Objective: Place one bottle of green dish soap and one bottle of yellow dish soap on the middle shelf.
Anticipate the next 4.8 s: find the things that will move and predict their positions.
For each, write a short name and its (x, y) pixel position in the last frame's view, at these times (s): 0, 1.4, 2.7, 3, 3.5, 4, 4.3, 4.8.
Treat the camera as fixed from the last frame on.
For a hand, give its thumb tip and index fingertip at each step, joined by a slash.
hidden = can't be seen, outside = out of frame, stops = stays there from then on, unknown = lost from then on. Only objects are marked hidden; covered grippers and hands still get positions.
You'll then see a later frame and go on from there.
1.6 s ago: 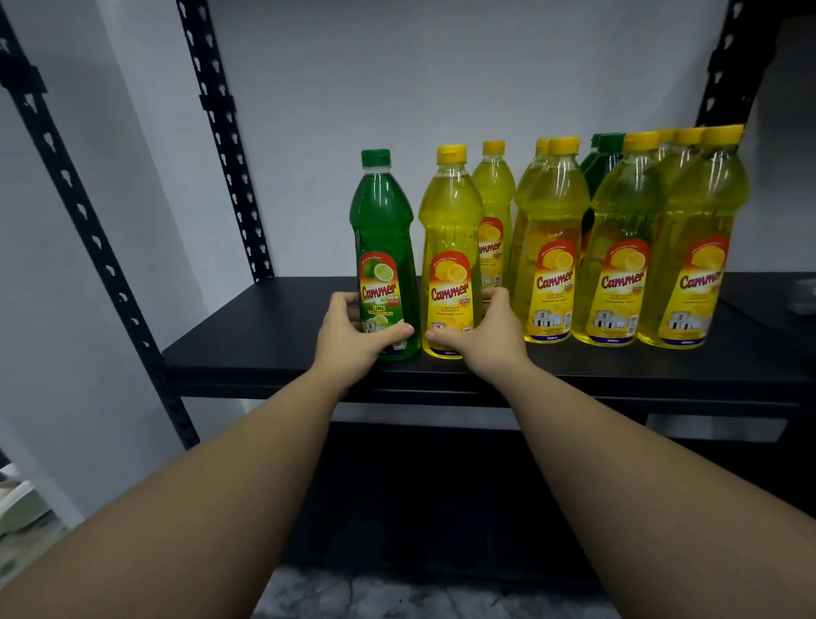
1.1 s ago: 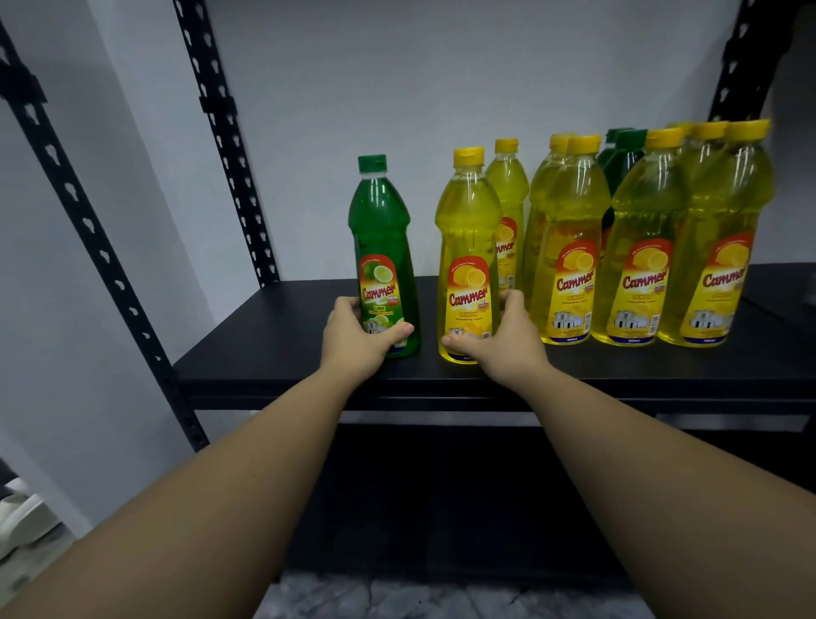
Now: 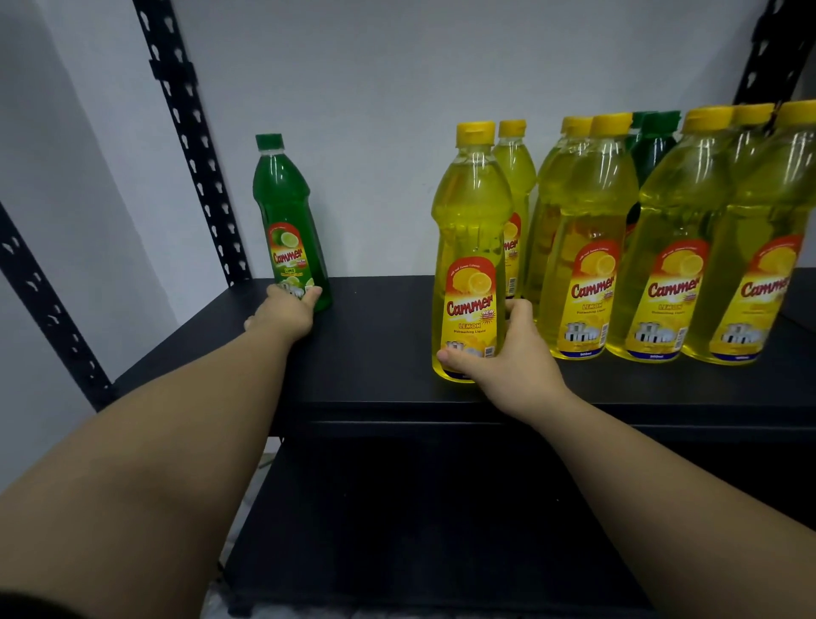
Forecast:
yellow dish soap bottle: (471, 255) (427, 235) (405, 219) stops
yellow dish soap bottle: (516, 211) (516, 211) (516, 211) (516, 211) (491, 213) (485, 216) (476, 227) (404, 242)
left hand: (314, 284)/(277, 295) (318, 350)/(291, 339) stops
right hand: (438, 349)/(492, 303) (393, 328)/(439, 294) (377, 297)/(420, 281) (439, 279)/(474, 269) (445, 282)/(514, 266) (460, 282)/(504, 264) (453, 301)/(495, 280) (395, 323)/(426, 290)

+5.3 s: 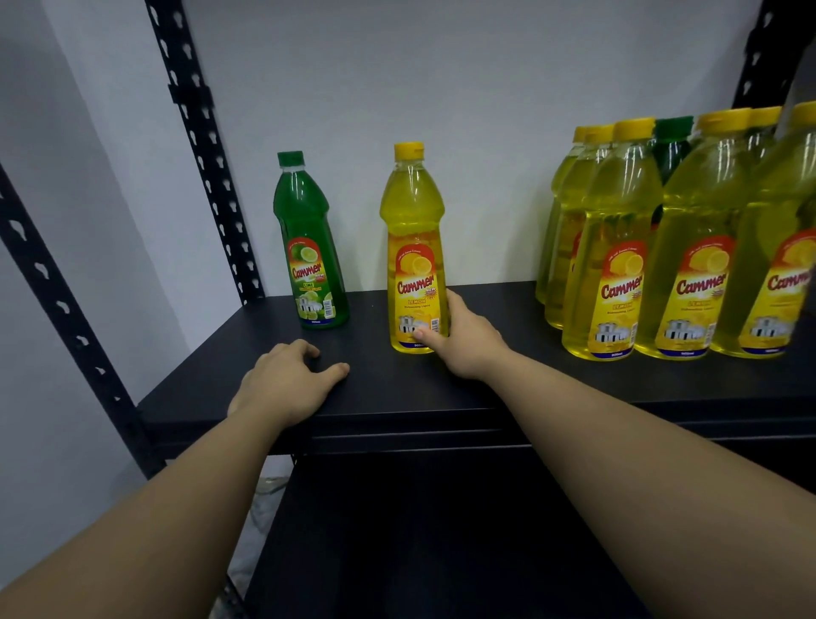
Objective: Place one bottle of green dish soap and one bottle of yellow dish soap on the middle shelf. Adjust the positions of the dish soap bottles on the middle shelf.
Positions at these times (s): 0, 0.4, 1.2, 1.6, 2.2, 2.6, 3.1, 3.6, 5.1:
yellow dish soap bottle: (617, 244) (617, 244) (617, 244) (617, 244) (591, 248) (517, 260) (433, 269) (415, 268) (413, 261)
left hand: (347, 360)/(317, 353) (346, 361)/(317, 354) (445, 384)/(431, 383) (585, 360)/(546, 331) (608, 335)/(550, 301) (534, 351)/(481, 321) (454, 357)/(407, 328) (430, 352)/(389, 327) (574, 326)/(524, 295)
right hand: (409, 327)/(432, 294) (411, 329)/(431, 302) (626, 395)/(627, 379) (630, 400)/(629, 377) (630, 399)/(628, 374) (614, 393)/(627, 382) (614, 391)/(626, 379) (615, 394)/(627, 381) (582, 370)/(594, 364)

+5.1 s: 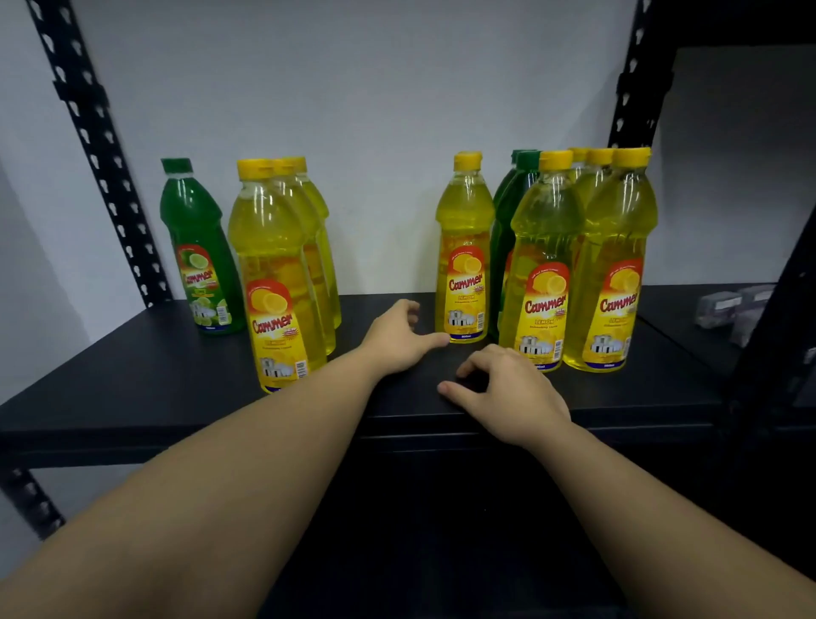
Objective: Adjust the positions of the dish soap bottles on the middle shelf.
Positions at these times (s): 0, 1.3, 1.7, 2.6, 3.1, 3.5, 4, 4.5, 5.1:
yellow dish soap bottle: (464, 251) (412, 240) (404, 234) (394, 230) (394, 230) (393, 230) (411, 237) (418, 238) (409, 233)
left hand: (451, 338)/(416, 306) (421, 306)/(388, 283) (417, 300)/(399, 291) (460, 304)/(436, 281) (430, 298)/(429, 298) (416, 295)/(372, 278) (424, 300)/(390, 282) (429, 303)/(408, 291) (410, 284)/(401, 290)

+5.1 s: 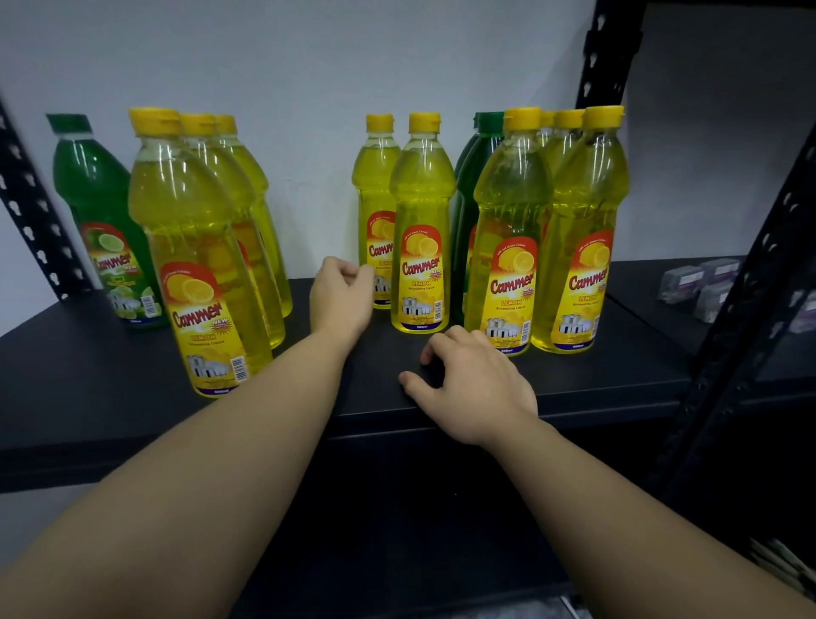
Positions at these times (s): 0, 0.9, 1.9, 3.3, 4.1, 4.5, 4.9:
yellow dish soap bottle: (422, 227) (394, 232) (393, 231) (367, 236) stops
yellow dish soap bottle: (509, 236) (509, 236) (502, 234) (393, 250) stops
left hand: (368, 265)/(359, 272) (407, 306)/(369, 274) (403, 303)/(371, 270) (378, 312)/(365, 280) (380, 311)/(368, 281) (357, 299)/(353, 281) (366, 281)/(342, 259)
right hand: (399, 369)/(422, 364) (400, 370)/(423, 364) (464, 315)/(539, 295) (391, 349)/(418, 308) stops

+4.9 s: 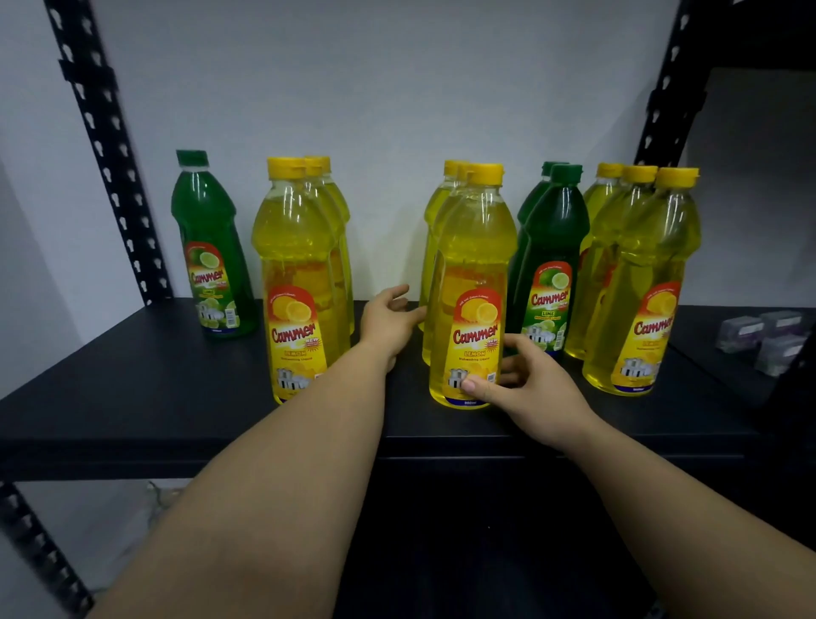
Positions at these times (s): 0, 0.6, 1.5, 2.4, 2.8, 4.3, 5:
yellow dish soap bottle: (436, 264) (436, 264) (436, 264) (436, 264) (433, 274) (430, 266) (453, 267)
left hand: (425, 309)/(403, 286) (436, 317)/(423, 289) (429, 318)/(420, 294) (423, 316)/(410, 290) (428, 337)/(415, 315) (424, 323)/(421, 321) (452, 349)/(431, 319)
right hand: (465, 380)/(485, 336) (464, 382)/(485, 339) (467, 380)/(483, 335) (466, 379)/(483, 335) (464, 385)/(487, 341) (465, 371)/(486, 338) (473, 331)/(476, 317)

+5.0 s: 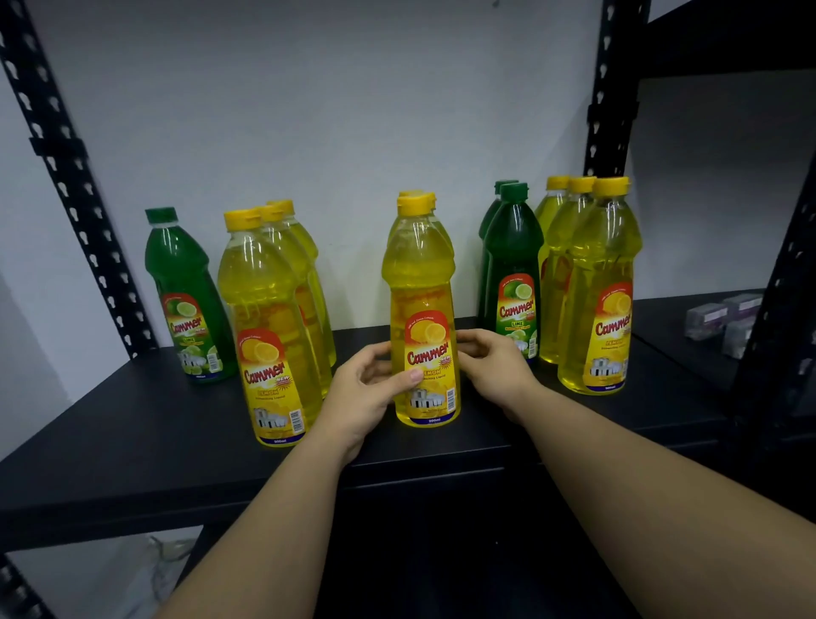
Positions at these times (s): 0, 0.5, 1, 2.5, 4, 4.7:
yellow dish soap bottle: (421, 291) (421, 292) (420, 292) (398, 292) stops
yellow dish soap bottle: (422, 314) (421, 317) (419, 316) (429, 314) hidden (392, 327)
green dish soap bottle: (513, 277) (513, 277) (513, 277) (514, 281) (407, 352) (87, 357)
left hand: (423, 371)/(404, 343) (425, 374)/(404, 347) (431, 374)/(406, 347) (435, 374)/(411, 354) (412, 390)/(383, 335) (129, 386)/(121, 347)
right hand: (447, 350)/(451, 336) (442, 350)/(454, 325) (442, 356)/(445, 331) (479, 331)/(542, 300) (375, 463)/(427, 384) (130, 484)/(186, 402)

